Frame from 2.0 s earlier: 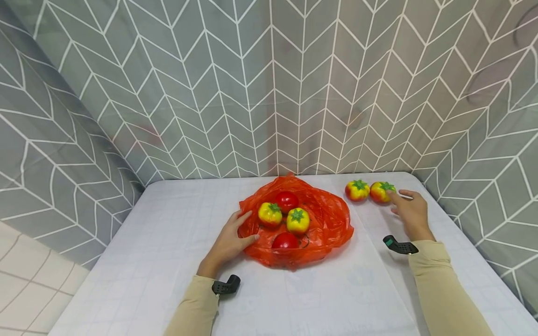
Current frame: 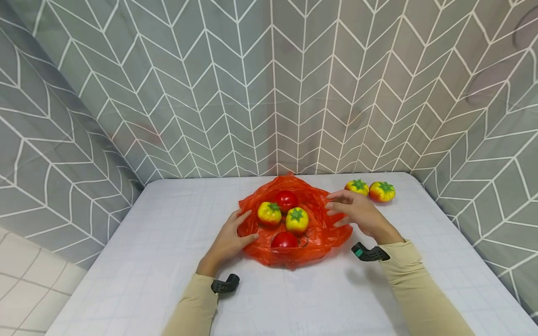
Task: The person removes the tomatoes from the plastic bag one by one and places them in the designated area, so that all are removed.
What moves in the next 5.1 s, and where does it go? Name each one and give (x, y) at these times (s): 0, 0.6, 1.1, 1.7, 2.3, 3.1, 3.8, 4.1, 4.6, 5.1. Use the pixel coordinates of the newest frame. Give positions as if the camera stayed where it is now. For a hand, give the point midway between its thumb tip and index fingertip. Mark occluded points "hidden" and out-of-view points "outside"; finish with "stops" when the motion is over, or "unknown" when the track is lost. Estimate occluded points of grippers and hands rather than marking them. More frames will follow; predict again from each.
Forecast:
yellow-red tomato with green stem: (284, 242) (284, 242) (284, 242) (284, 242) (286, 245) (285, 248) (286, 248) (287, 247) (289, 237) (294, 220)
right hand: (328, 204) (306, 215) (295, 225) (286, 237) (283, 249) (281, 251) (281, 252) (282, 250) (284, 239) (295, 219)

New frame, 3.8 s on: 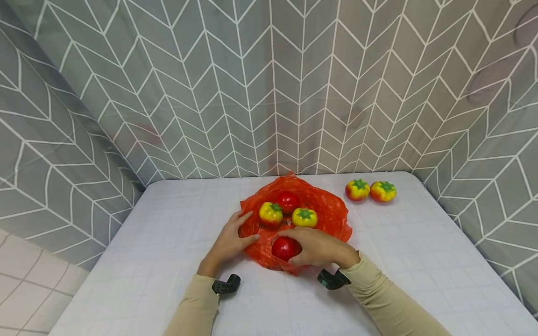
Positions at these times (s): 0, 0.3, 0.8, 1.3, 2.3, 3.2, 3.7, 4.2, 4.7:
yellow-red tomato with green stem: (287, 248) (288, 247) (290, 238) (295, 220) (316, 203) (329, 202) (343, 201) (347, 201) (351, 202)
right hand: (282, 252) (283, 251) (285, 239) (295, 219) (316, 200) (333, 199) (346, 196) (352, 198) (355, 198)

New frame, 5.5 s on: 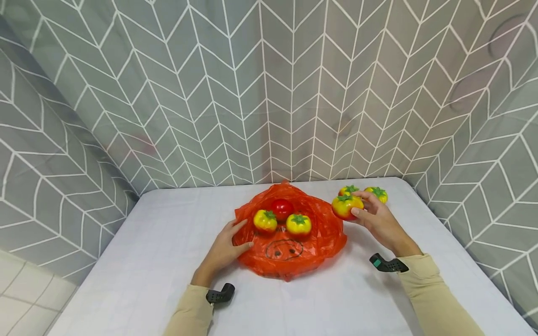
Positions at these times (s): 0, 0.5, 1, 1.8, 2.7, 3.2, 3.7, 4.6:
yellow-red tomato with green stem: (347, 206) (353, 202) (358, 204) (363, 205) (361, 209) (359, 211) stops
right hand: (351, 202) (358, 201) (361, 200) (368, 202) (365, 207) (363, 208) stops

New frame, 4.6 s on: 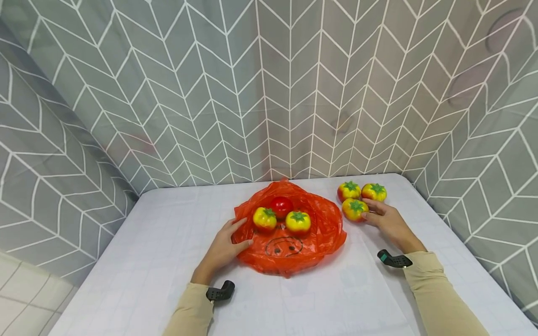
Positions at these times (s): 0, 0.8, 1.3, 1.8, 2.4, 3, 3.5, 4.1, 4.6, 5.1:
right hand: (362, 208) (364, 207) (375, 203) (379, 195) (363, 198) (353, 200) (335, 197) (319, 198) (309, 200) (298, 203)

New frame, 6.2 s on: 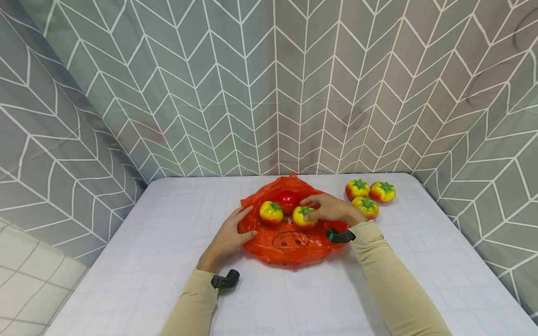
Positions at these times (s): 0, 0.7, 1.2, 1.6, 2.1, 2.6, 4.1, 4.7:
yellow-red tomato with green stem: (305, 217) (303, 211) (305, 208) (311, 205) (320, 202) (326, 200) (346, 198) (353, 195)
right hand: (301, 213) (301, 209) (304, 205) (308, 203) (319, 199) (327, 197) (347, 194) (355, 193)

